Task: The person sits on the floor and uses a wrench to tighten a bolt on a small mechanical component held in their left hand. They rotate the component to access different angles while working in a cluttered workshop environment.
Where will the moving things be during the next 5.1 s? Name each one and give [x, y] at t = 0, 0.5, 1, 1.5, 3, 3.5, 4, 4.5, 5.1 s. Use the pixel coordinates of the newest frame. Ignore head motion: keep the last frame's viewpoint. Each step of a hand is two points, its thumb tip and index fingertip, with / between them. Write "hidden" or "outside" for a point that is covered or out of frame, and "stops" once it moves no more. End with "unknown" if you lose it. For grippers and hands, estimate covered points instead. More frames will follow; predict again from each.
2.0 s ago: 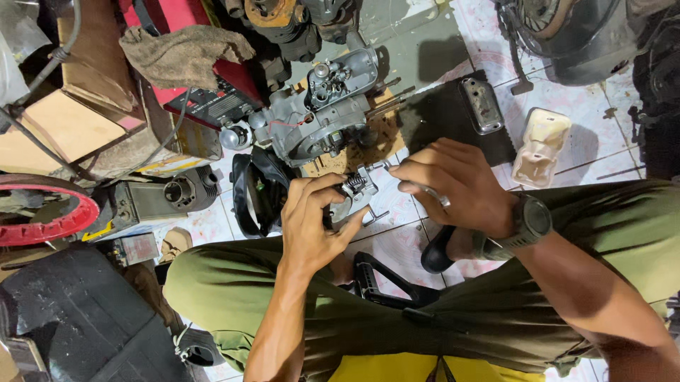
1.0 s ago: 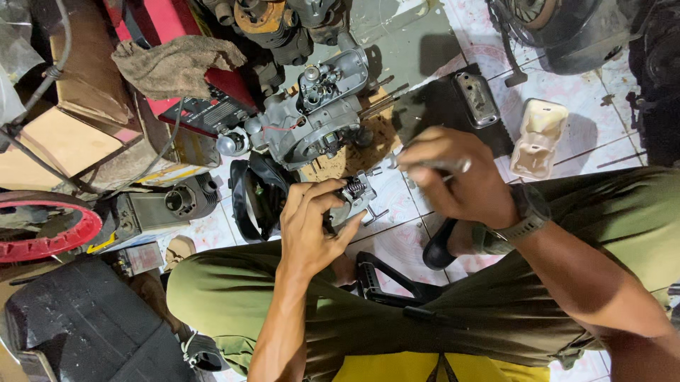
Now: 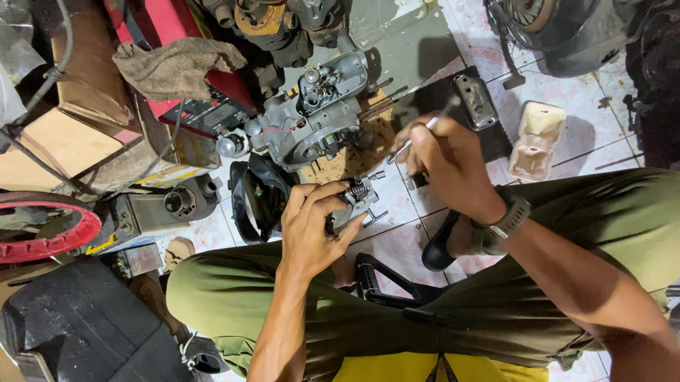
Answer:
silver wrench: [423, 131] [403, 197] [406, 142] [411, 177] [398, 201] [409, 140] [413, 191] [408, 176] [424, 177]
right hand: [418, 130]/[401, 138] [393, 195]/[381, 188] [403, 138]/[391, 157] [400, 181]/[383, 171] [386, 201]/[377, 189] [404, 133]/[396, 159] [397, 194]/[387, 183] [400, 181]/[386, 172] [407, 184]/[393, 172]

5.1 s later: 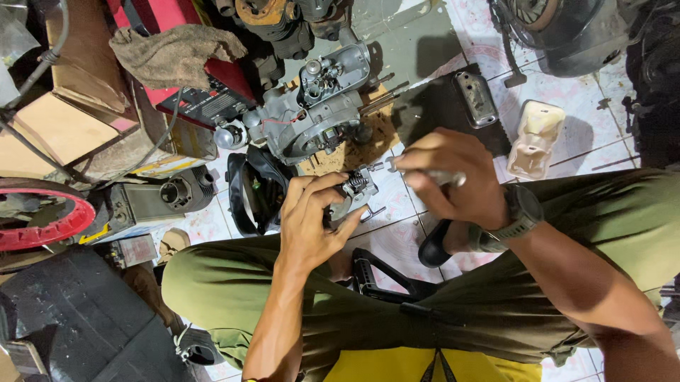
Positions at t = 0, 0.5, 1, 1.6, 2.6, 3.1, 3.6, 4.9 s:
silver wrench: [427, 172] [403, 197] [414, 143] [416, 184] [431, 136] [404, 198] [416, 137] [418, 135]
right hand: [409, 179]/[396, 166] [393, 196]/[385, 187] [401, 144]/[394, 157] [398, 186]/[387, 172] [436, 135]/[412, 137] [388, 196]/[381, 183] [407, 134]/[400, 155] [408, 128]/[401, 157]

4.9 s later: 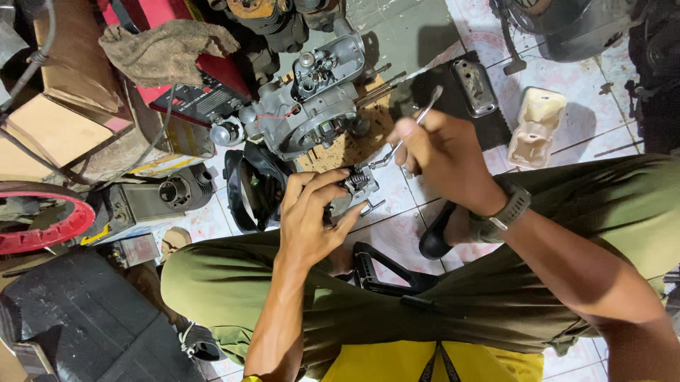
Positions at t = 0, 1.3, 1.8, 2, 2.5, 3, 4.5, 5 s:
silver wrench: [412, 126] [424, 119] [406, 187] [400, 192] [411, 136] [411, 182] [399, 193] [408, 128]
right hand: [402, 119]/[396, 150] [419, 111]/[403, 141] [387, 188]/[380, 173] [382, 190]/[377, 176] [402, 133]/[392, 148] [390, 189]/[384, 170] [381, 191]/[379, 177] [401, 120]/[392, 147]

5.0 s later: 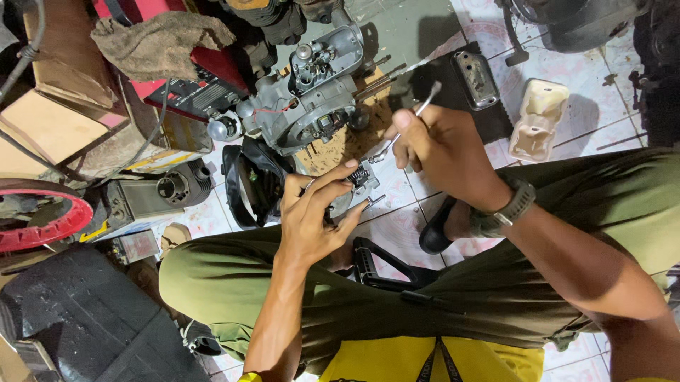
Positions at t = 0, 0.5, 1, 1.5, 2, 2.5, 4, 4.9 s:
silver wrench: [408, 122] [405, 183] [411, 131] [426, 157] [407, 171] [422, 110] [416, 127] [411, 123]
right hand: [401, 114]/[391, 142] [386, 184]/[383, 171] [395, 131]/[390, 140] [410, 157]/[394, 149] [389, 179]/[381, 164] [416, 105]/[399, 127] [415, 117]/[402, 124] [397, 127]/[394, 146]

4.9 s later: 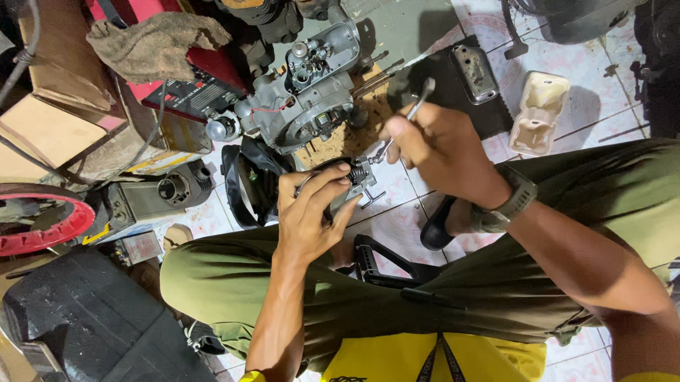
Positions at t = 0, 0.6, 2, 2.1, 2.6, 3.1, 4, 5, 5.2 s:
small grey metal component with spring: [350, 183] [347, 180] [347, 180] [346, 180] [343, 181] [346, 181] [334, 168] [330, 151] [330, 153]
silver wrench: [406, 120] [407, 173] [395, 192] [397, 190] [395, 186] [397, 173] [420, 65] [414, 71] [414, 80]
left hand: [359, 194]/[350, 183] [358, 194]/[344, 178] [358, 195]/[344, 178] [357, 195]/[343, 179] [355, 190]/[329, 155] [360, 195]/[340, 169] [352, 180]/[317, 155] [349, 161]/[319, 142] [348, 161]/[319, 142]
right hand: [392, 124]/[390, 143] [390, 178]/[380, 162] [376, 189]/[375, 173] [381, 187]/[378, 173] [381, 186]/[375, 171] [382, 174]/[376, 163] [422, 82]/[424, 86] [419, 79]/[420, 70] [411, 97]/[411, 81]

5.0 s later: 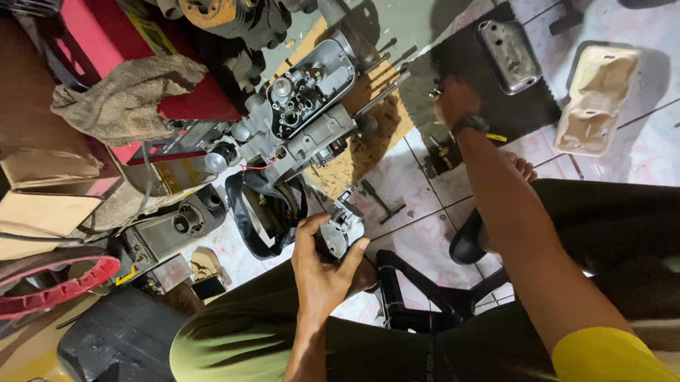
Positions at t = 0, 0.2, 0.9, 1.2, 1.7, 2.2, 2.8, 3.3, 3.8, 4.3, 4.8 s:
small grey metal component with spring: [341, 229] [341, 229] [347, 225] [347, 232] [350, 269] [355, 289] [345, 314] [342, 315] [346, 312] stops
silver wrench: [437, 91] [436, 101] [432, 122] [432, 119] [421, 131] [463, 254] [440, 339] [433, 329] [435, 320] [434, 314] [430, 318]
small steel bolt: hidden hidden hidden hidden [405, 132] [410, 259] [387, 341] [383, 324] [384, 319] [386, 322] [385, 325]
left hand: [362, 241]/[329, 218] [362, 240]/[329, 216] [368, 239]/[338, 213] [368, 242]/[341, 218] [373, 279]/[343, 250] [385, 313]/[345, 267] [377, 323]/[338, 296] [375, 322]/[336, 295] [377, 318]/[338, 291] [380, 319]/[342, 294] [380, 320]/[342, 294]
right hand: [443, 100]/[444, 90] [434, 119]/[433, 101] [437, 127]/[434, 123] [428, 130]/[437, 115] [417, 129]/[427, 131] [422, 257]/[416, 234] [404, 337]/[384, 338] [400, 323]/[382, 322] [397, 317]/[385, 313] [396, 313]/[415, 319] [392, 313]/[414, 323]

